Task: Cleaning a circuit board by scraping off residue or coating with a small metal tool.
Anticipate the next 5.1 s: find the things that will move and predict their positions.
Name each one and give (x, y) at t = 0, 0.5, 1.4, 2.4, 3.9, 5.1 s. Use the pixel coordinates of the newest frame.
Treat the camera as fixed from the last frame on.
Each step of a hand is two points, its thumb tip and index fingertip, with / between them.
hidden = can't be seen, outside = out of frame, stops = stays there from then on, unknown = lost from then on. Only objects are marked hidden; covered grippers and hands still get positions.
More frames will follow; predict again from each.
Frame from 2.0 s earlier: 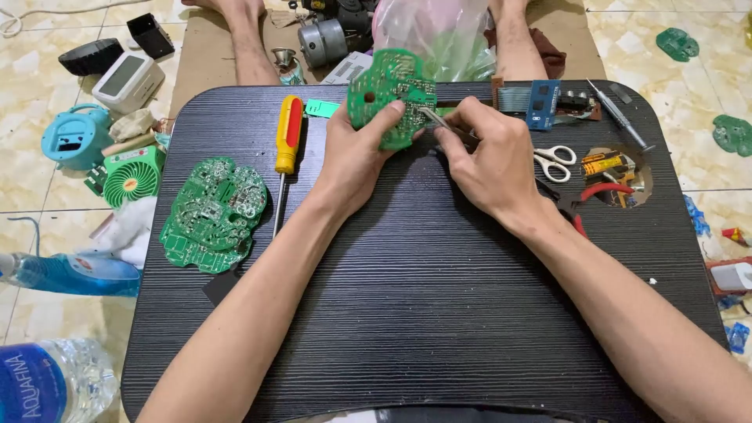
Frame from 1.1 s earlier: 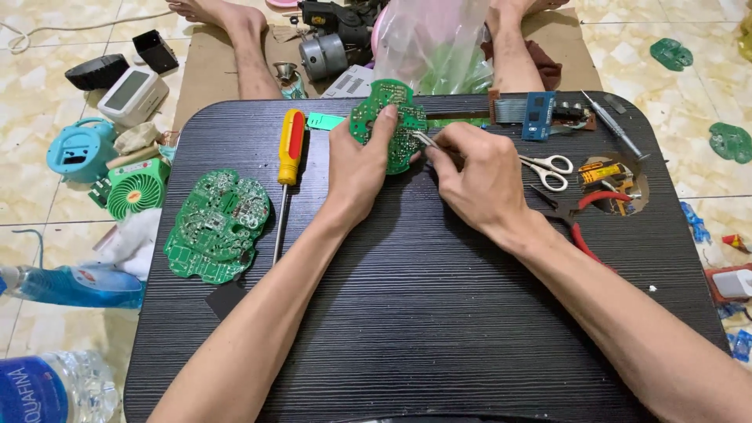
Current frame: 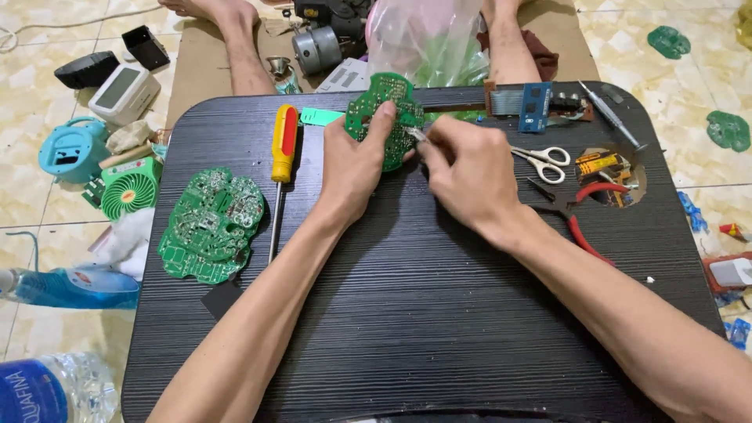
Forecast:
metal tweezers: (423, 137) (425, 139) (424, 138) (423, 132) (428, 115) (458, 99)
left hand: (393, 100)/(399, 121) (395, 105)/(403, 122) (394, 103)/(396, 122) (383, 97)/(386, 115) (368, 91)/(375, 93) (376, 101)/(381, 93)
right hand: (425, 147)/(428, 156) (424, 148)/(430, 154) (418, 146)/(427, 152) (420, 139)/(423, 149) (427, 118)/(417, 125) (444, 103)/(437, 115)

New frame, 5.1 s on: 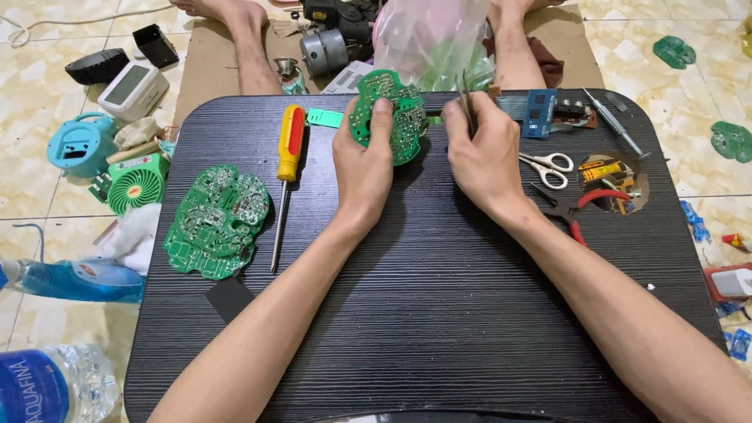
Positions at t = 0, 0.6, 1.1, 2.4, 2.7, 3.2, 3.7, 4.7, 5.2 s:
green circuit board: (388, 116) (384, 112) (396, 115) (398, 122) (397, 123) (393, 119) (409, 130) (402, 152) (404, 151)
metal tweezers: (466, 103) (433, 126) (432, 119) (432, 119) (430, 120) (431, 118) (444, 121) (438, 143) (438, 143)
left hand: (386, 103)/(390, 96) (387, 100)/(388, 110) (410, 116)/(399, 115) (407, 117)/(399, 120) (410, 116)/(401, 120) (404, 113)/(395, 118) (423, 114)/(406, 104) (414, 133)/(404, 140) (413, 133)/(407, 137)
right hand: (453, 107)/(445, 118) (426, 129)/(426, 130) (435, 122)/(437, 130) (435, 124)/(436, 133) (435, 125)/(437, 134) (435, 124)/(437, 130) (447, 125)/(448, 128) (444, 142)/(447, 156) (443, 144)/(447, 157)

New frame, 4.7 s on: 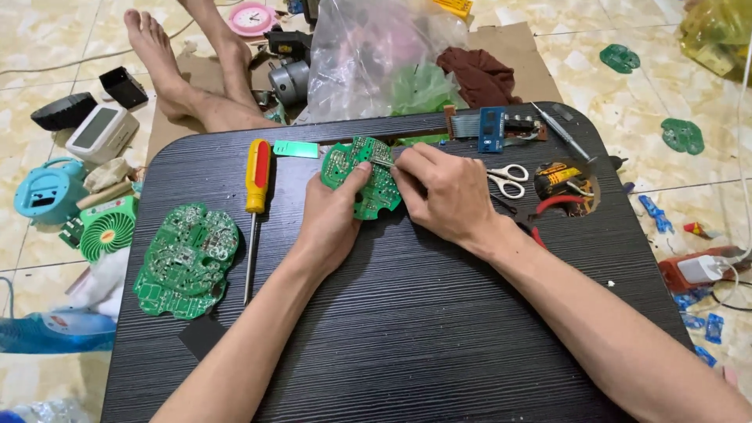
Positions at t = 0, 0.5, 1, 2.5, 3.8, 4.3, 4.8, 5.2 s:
metal tweezers: (392, 166) (393, 165) (394, 161) (384, 164) (393, 157) (391, 158) (386, 163) (413, 148)
right hand: (397, 164)/(402, 177) (397, 166)/(402, 178) (395, 163)/(404, 171) (389, 165)/(393, 170) (395, 160)/(405, 172) (396, 162)/(405, 171) (389, 166)/(398, 175) (407, 151)/(417, 153)

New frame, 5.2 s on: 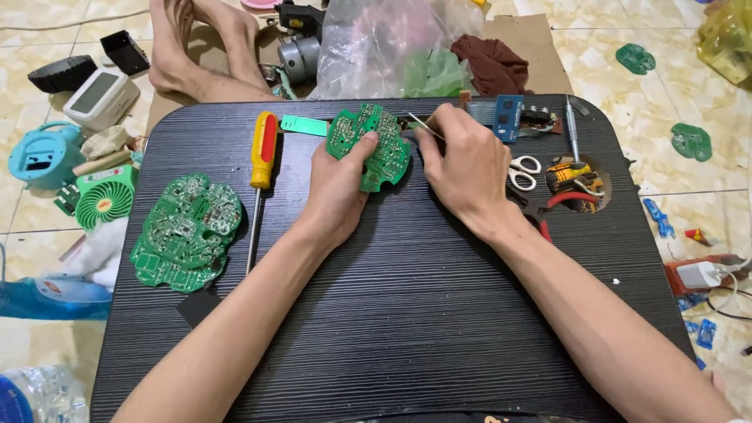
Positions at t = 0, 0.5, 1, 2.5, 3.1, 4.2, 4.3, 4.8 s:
green circuit board: (369, 146) (379, 154) (378, 156) (385, 148) (382, 149) (371, 136) stops
left hand: (376, 125)/(366, 129) (398, 143)/(355, 108) (391, 135)/(360, 117) (394, 146)/(374, 118) (375, 127)/(370, 105) (379, 132)/(365, 119) (380, 131)/(365, 122) (362, 113)/(365, 111)
right hand: (421, 131)/(431, 134) (425, 137)/(414, 119) (426, 127)/(421, 112) (420, 144)/(421, 127) (421, 143)/(416, 127) (419, 135)/(416, 145) (420, 135)/(415, 147) (419, 137)/(417, 138)

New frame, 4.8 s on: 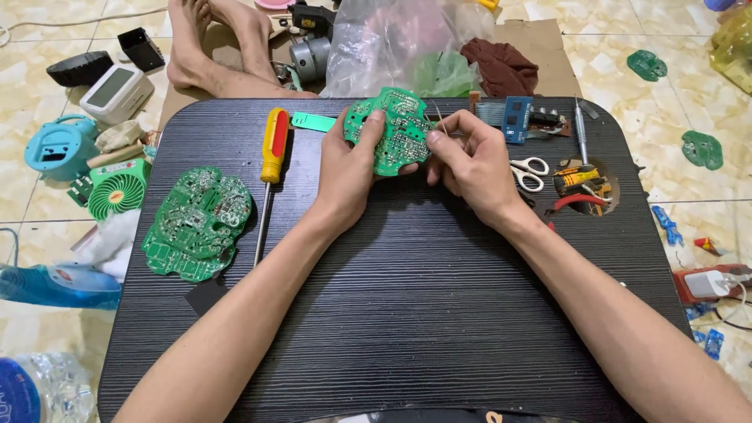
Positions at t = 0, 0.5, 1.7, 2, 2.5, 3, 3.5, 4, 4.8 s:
green circuit board: (388, 130) (383, 115) (382, 109) (378, 114) (374, 108) (378, 105) (369, 111) stops
metal tweezers: (441, 126) (439, 122) (424, 131) (425, 129) (421, 137) (426, 128) (424, 130) (425, 129) (426, 139)
left hand: (377, 110)/(380, 108) (368, 101)/(376, 115) (390, 114)/(376, 106) (384, 111)/(378, 107) (372, 105)/(372, 101) (385, 112)/(367, 99) (390, 112)/(384, 108) (395, 115)/(391, 106) (388, 122)/(395, 120)
right hand: (434, 135)/(431, 137) (437, 131)/(431, 135) (425, 141)/(428, 144) (429, 141)/(430, 143) (422, 149)/(425, 151) (430, 140)/(431, 143) (427, 138)/(429, 143) (429, 133)/(430, 139) (422, 150)/(432, 153)

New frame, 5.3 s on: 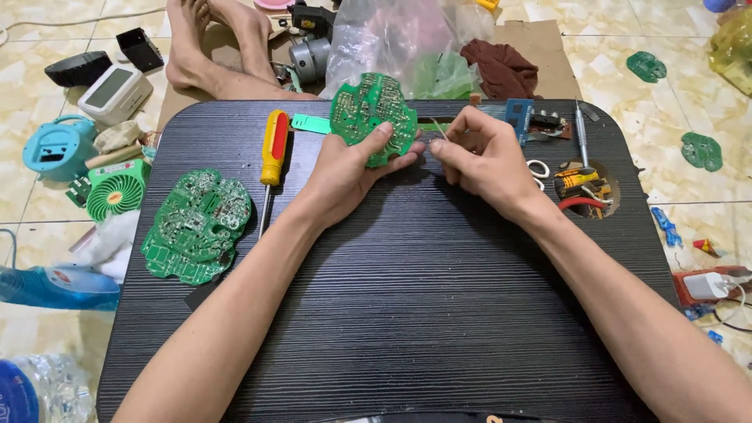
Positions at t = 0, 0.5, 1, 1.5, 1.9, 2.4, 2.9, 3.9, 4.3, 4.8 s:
green circuit board: (372, 119) (386, 114) (392, 117) (385, 116) (385, 116) (381, 112) (373, 112) (382, 119) stops
metal tweezers: (439, 135) (434, 145) (435, 150) (431, 147) (431, 148) (433, 139) (432, 148) stops
left hand: (389, 124)/(397, 125) (402, 120)/(406, 114) (407, 129)/(413, 123) (400, 127)/(406, 123) (402, 127)/(407, 121) (399, 121)/(404, 118) (389, 111)/(398, 114) (398, 127)/(404, 126) (398, 126)/(404, 125) (401, 127)/(403, 119)
right hand: (433, 145)/(446, 149) (436, 158)/(444, 160) (443, 157)/(447, 157) (431, 159)/(439, 162) (428, 157)/(441, 161) (425, 142)/(437, 152) (424, 141)/(432, 151) (425, 147)/(439, 156) (429, 156)/(440, 160) (435, 157)/(444, 162)

